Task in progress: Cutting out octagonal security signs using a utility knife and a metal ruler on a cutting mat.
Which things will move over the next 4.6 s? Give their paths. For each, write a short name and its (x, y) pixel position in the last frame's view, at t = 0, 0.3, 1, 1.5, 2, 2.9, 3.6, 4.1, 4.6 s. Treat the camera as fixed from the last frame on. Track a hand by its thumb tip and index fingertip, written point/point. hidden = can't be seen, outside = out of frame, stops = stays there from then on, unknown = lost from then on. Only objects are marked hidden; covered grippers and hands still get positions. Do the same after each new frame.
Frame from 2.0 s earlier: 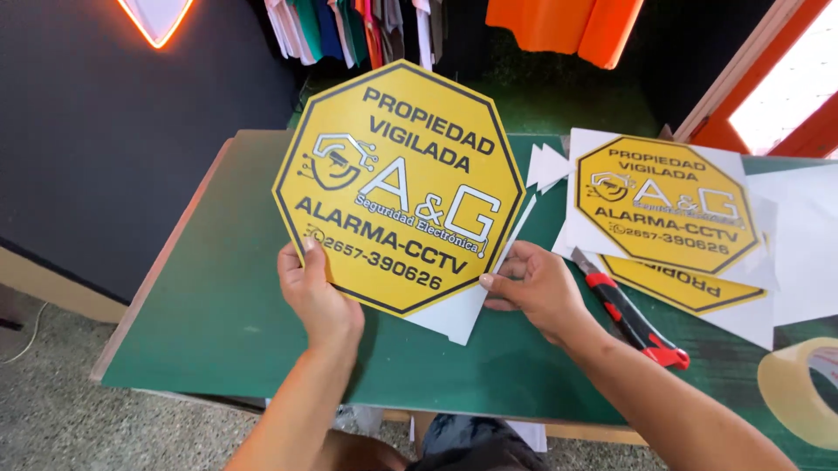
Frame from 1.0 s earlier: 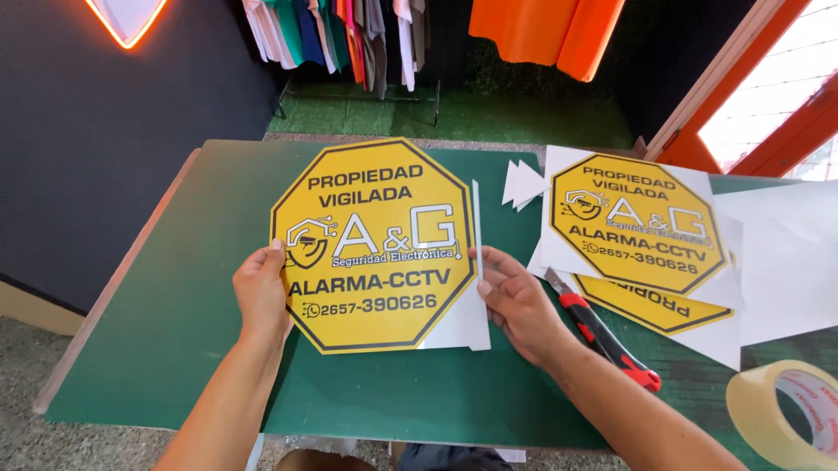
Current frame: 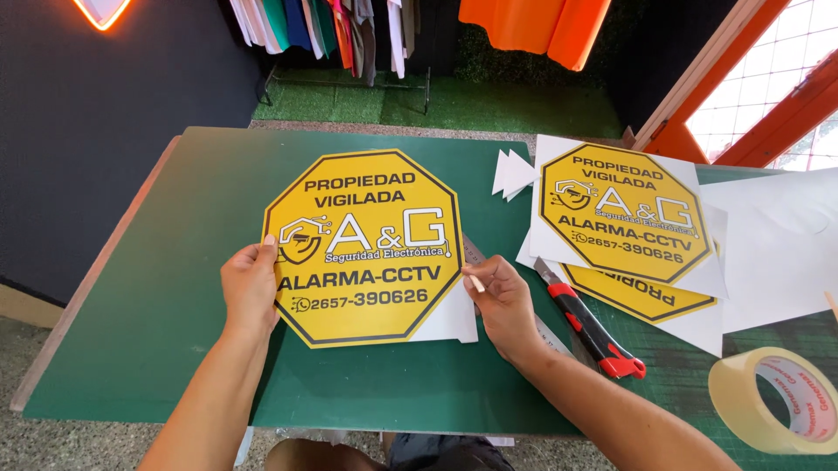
yellow octagonal security sign: (363, 247) (363, 248) (356, 246) (341, 240) (329, 240) (309, 284) (326, 304) (319, 303) (317, 308)
thin white offcut strip: (475, 281) (480, 308) (480, 255) (548, 198) outside hidden hidden hidden hidden
metal ruler: (477, 256) (477, 256) (477, 256) (477, 256) (477, 256) (479, 279) (481, 296) (410, 295) (420, 295)
left hand: (273, 238)/(285, 251) (275, 238)/(286, 252) (265, 233)/(275, 246) (253, 234)/(262, 246) (247, 235)/(255, 250) (231, 312)/(187, 319) (367, 357)/(335, 279) (384, 323)/(328, 295) (414, 291)/(378, 232)
right hand: (458, 277)/(459, 276) (452, 280)/(456, 286) (487, 247)/(479, 251) (574, 231)/(573, 223) outside (556, 388)/(553, 358) (527, 425)/(510, 419) (467, 441)/(457, 424) (482, 450)/(476, 434)

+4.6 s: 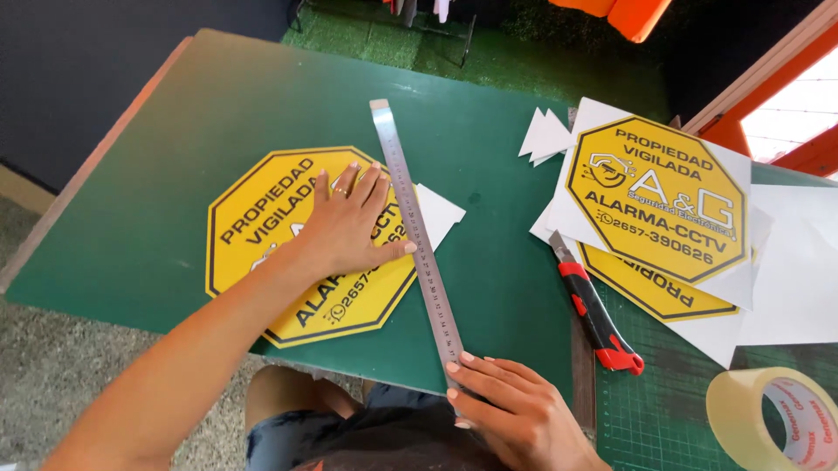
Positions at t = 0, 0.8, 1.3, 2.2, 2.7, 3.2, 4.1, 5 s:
red and black utility knife: (593, 307) (593, 307) (593, 307) (593, 307) (593, 307) (593, 307) (487, 248) (436, 228)
left hand: (415, 245)/(388, 177) (420, 247)/(412, 176) (420, 248)/(414, 175) (420, 249)/(414, 174) (420, 250)/(414, 174) (420, 252)/(414, 178) (428, 277)/(416, 176) (430, 275)/(419, 177)
right hand: (457, 417)/(453, 400) (415, 431)/(423, 374) (419, 435)/(427, 377) (416, 425)/(425, 380) (416, 427)/(424, 378) (503, 358)/(519, 315) (480, 265)/(491, 237) (435, 244)/(440, 207)

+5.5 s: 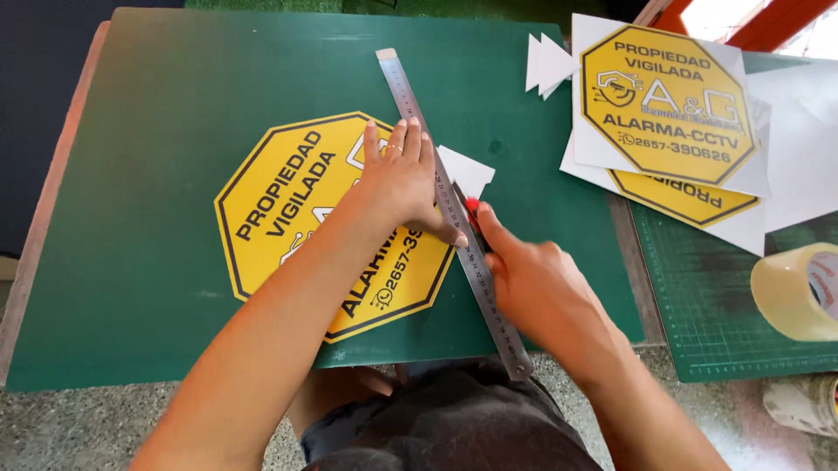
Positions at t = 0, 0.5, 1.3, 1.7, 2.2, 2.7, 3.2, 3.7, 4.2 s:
red and black utility knife: (483, 232) (511, 270) (466, 191) (464, 188) (500, 264) (530, 235) (465, 187) (460, 190) (495, 261)
right hand: (496, 258)/(476, 216) (527, 312)/(511, 253) (474, 214)/(466, 169) (473, 215)/(459, 171) (512, 304)/(494, 241) (543, 282)/(535, 216) (473, 214)/(467, 168) (476, 225)/(458, 180) (511, 306)/(493, 244)

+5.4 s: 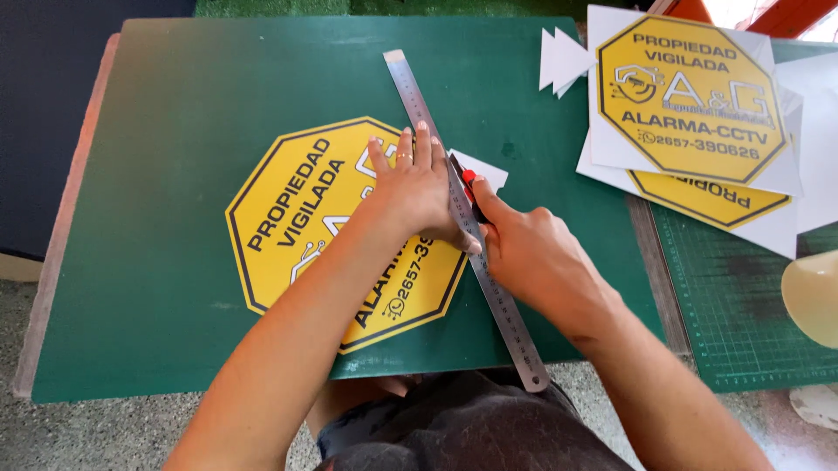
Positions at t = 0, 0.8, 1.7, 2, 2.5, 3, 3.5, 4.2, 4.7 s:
red and black utility knife: (478, 200) (526, 279) (477, 199) (488, 222) (519, 284) (502, 206) (475, 196) (514, 274) (545, 220)
right hand: (490, 227)/(472, 185) (547, 321)/(528, 260) (487, 226)/(470, 182) (506, 254)/(487, 203) (537, 336)/(520, 269) (515, 240)/(509, 190) (487, 223)/(473, 179) (534, 323)/(513, 259) (548, 253)/(546, 186)

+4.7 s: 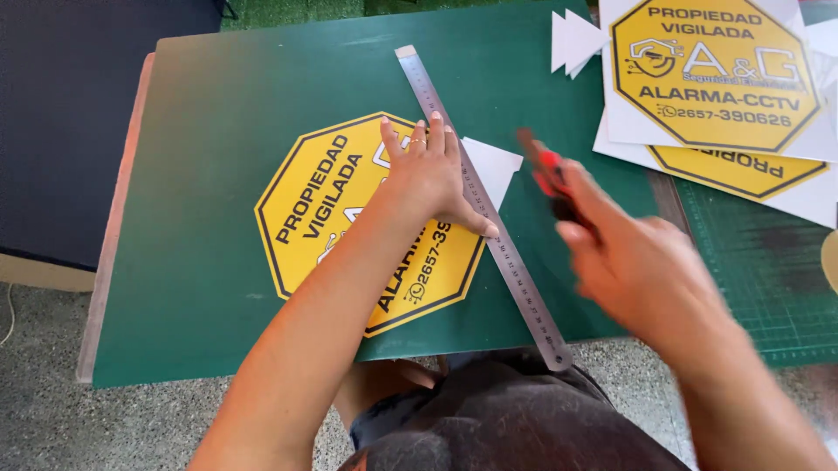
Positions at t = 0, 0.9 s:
red and black utility knife: (563, 196) (487, 181)
right hand: (568, 228)/(564, 163) (502, 211)/(486, 166)

